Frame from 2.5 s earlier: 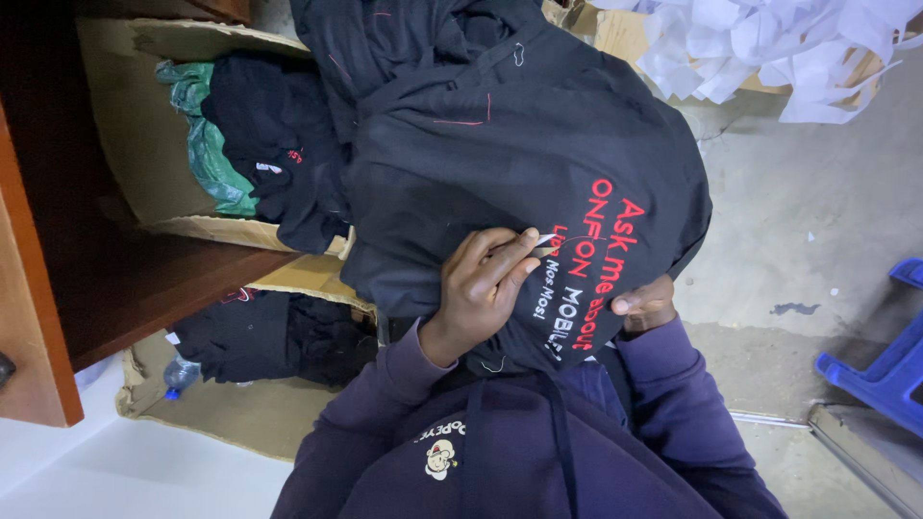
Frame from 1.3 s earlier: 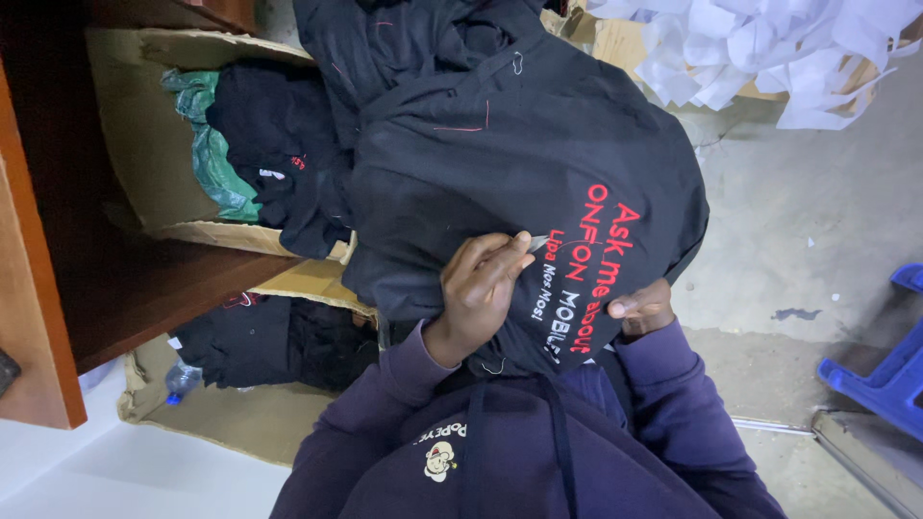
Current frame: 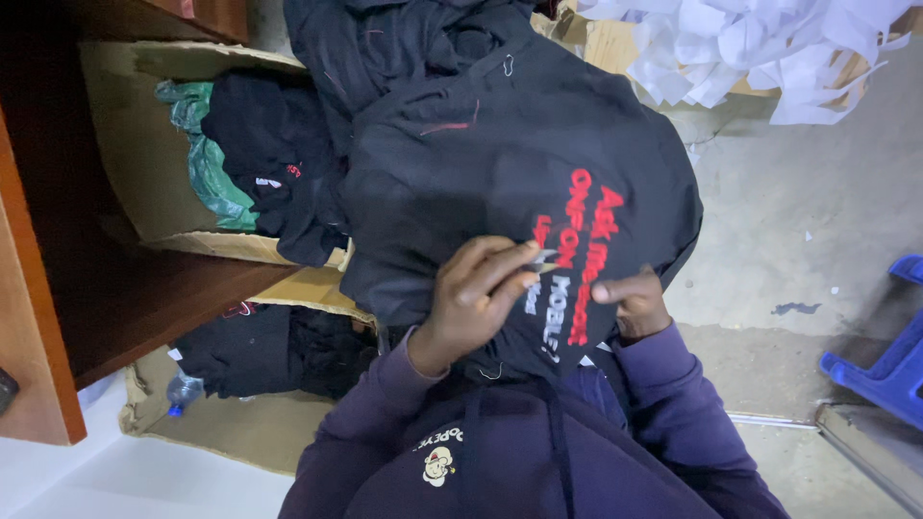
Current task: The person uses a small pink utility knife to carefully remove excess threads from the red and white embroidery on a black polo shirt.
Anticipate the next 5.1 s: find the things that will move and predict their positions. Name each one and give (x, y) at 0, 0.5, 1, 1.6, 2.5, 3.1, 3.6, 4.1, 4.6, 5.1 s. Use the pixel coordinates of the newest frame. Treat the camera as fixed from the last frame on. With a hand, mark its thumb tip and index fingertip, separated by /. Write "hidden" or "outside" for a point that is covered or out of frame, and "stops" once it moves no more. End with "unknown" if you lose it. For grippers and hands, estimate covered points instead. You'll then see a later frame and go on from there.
small pink thread cutter: (535, 261) (556, 239) (551, 243) (559, 231) (559, 238) (559, 235) (561, 233) (561, 230) (580, 259) (556, 210)
left hand: (538, 280)/(542, 252) (553, 259)/(560, 236) (550, 265)/(559, 242) (560, 254)/(566, 228) (556, 255)/(565, 233) (559, 255)/(569, 234) (556, 248)/(565, 233) (556, 246)/(566, 231) (576, 286)/(582, 268) (553, 240)/(561, 213)
right hand: (588, 286)/(590, 228) (601, 288)/(602, 234) (604, 294)/(600, 239) (592, 293)/(593, 241) (598, 303)/(595, 250) (596, 302)/(591, 247) (595, 300)/(591, 253) (595, 300)/(590, 251) (675, 242)/(604, 211) (599, 224)/(602, 186)

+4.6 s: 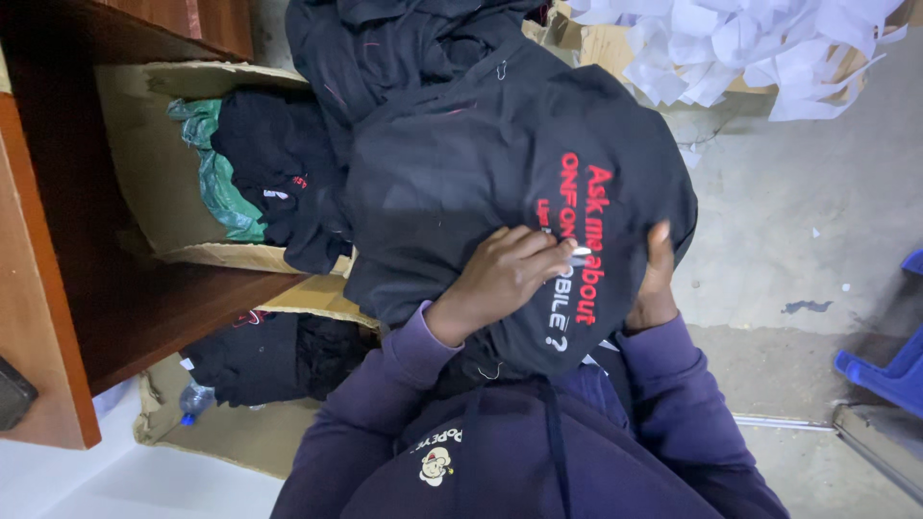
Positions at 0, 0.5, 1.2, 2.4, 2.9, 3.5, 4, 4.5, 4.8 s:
small pink thread cutter: (573, 252) (546, 205) (548, 207) (546, 208) (547, 208) (550, 209) (551, 206) (553, 197) (552, 198)
left hand: (569, 279)/(575, 262) (544, 235)/(551, 209) (544, 231)/(552, 205) (544, 229)/(549, 204) (545, 228)/(551, 204) (545, 224)/(551, 207) (543, 219)/(551, 207) (554, 218)/(557, 191) (551, 219)/(556, 192)
right hand: (666, 232)/(596, 206) (592, 219)/(594, 181) (597, 216)/(598, 182) (594, 220)/(596, 186) (595, 217)/(596, 183) (591, 225)/(589, 193) (588, 229)/(590, 190) stops

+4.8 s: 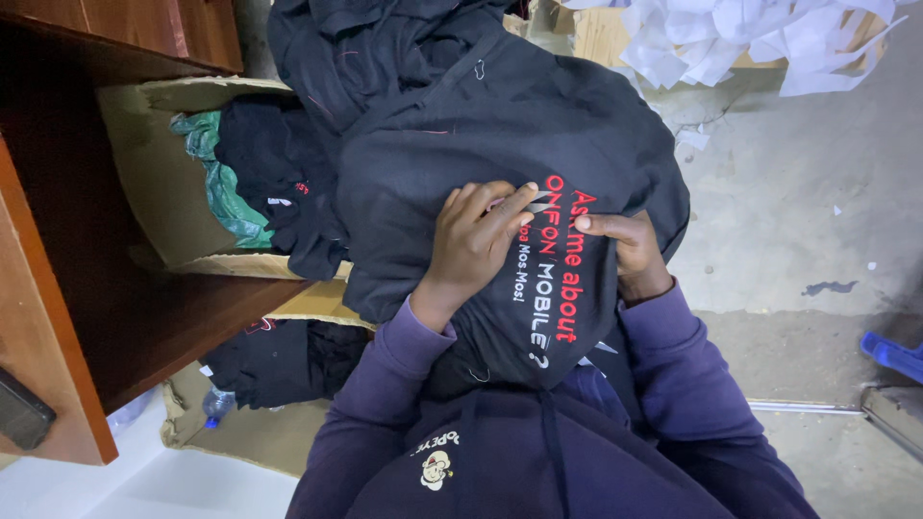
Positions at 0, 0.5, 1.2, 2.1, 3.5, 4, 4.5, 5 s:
small pink thread cutter: (532, 203) (534, 202) (538, 200) (557, 205) (561, 191) (557, 217) stops
left hand: (532, 225)/(536, 197) (533, 223)/(540, 194) (531, 218)/(543, 197) (553, 228)/(559, 200) (554, 209)/(563, 190) (556, 240)/(560, 213) stops
right hand: (581, 236)/(578, 194) (580, 241)/(579, 197) (578, 237)/(574, 193) (606, 191)/(596, 164) (579, 209)/(584, 178) (593, 196)/(597, 166) stops

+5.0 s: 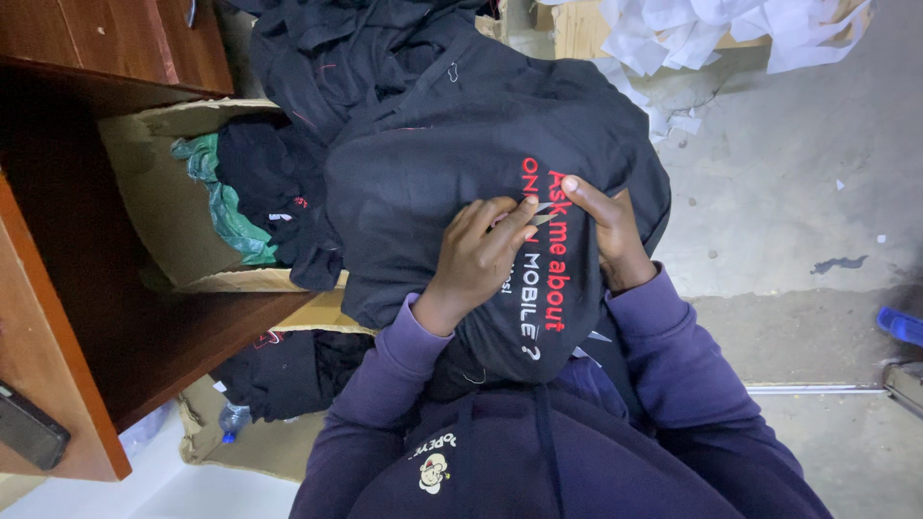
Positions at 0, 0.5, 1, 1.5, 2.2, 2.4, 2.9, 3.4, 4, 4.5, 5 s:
black embroidered polo shirt: (489, 195) (490, 193) (490, 195) (491, 194) (491, 196) (491, 196) (491, 195) (481, 197) (468, 209) (478, 206) (489, 203)
small pink thread cutter: (535, 213) (537, 212) (539, 211) (535, 207) (534, 227) (541, 227) (539, 216) hidden hidden (496, 277) (491, 261)
left hand: (532, 236)/(538, 211) (534, 233)/(540, 209) (531, 229)/(541, 217) (530, 226)/(539, 210) (534, 249)/(535, 226) (536, 247)/(541, 231) (535, 232)/(537, 213) (553, 407)/(575, 415) (546, 399)/(582, 386) (522, 291)/(518, 260) (503, 283)/(503, 245)
right hand: (566, 185)/(571, 155) (569, 183)/(571, 153) (564, 188)/(568, 158) (566, 185)/(569, 155) (582, 183)/(581, 170) (580, 186)/(579, 174) (571, 188)/(570, 176) (583, 158)/(564, 155) (597, 131)/(576, 138) (544, 270)/(543, 232) (596, 244)/(573, 227)

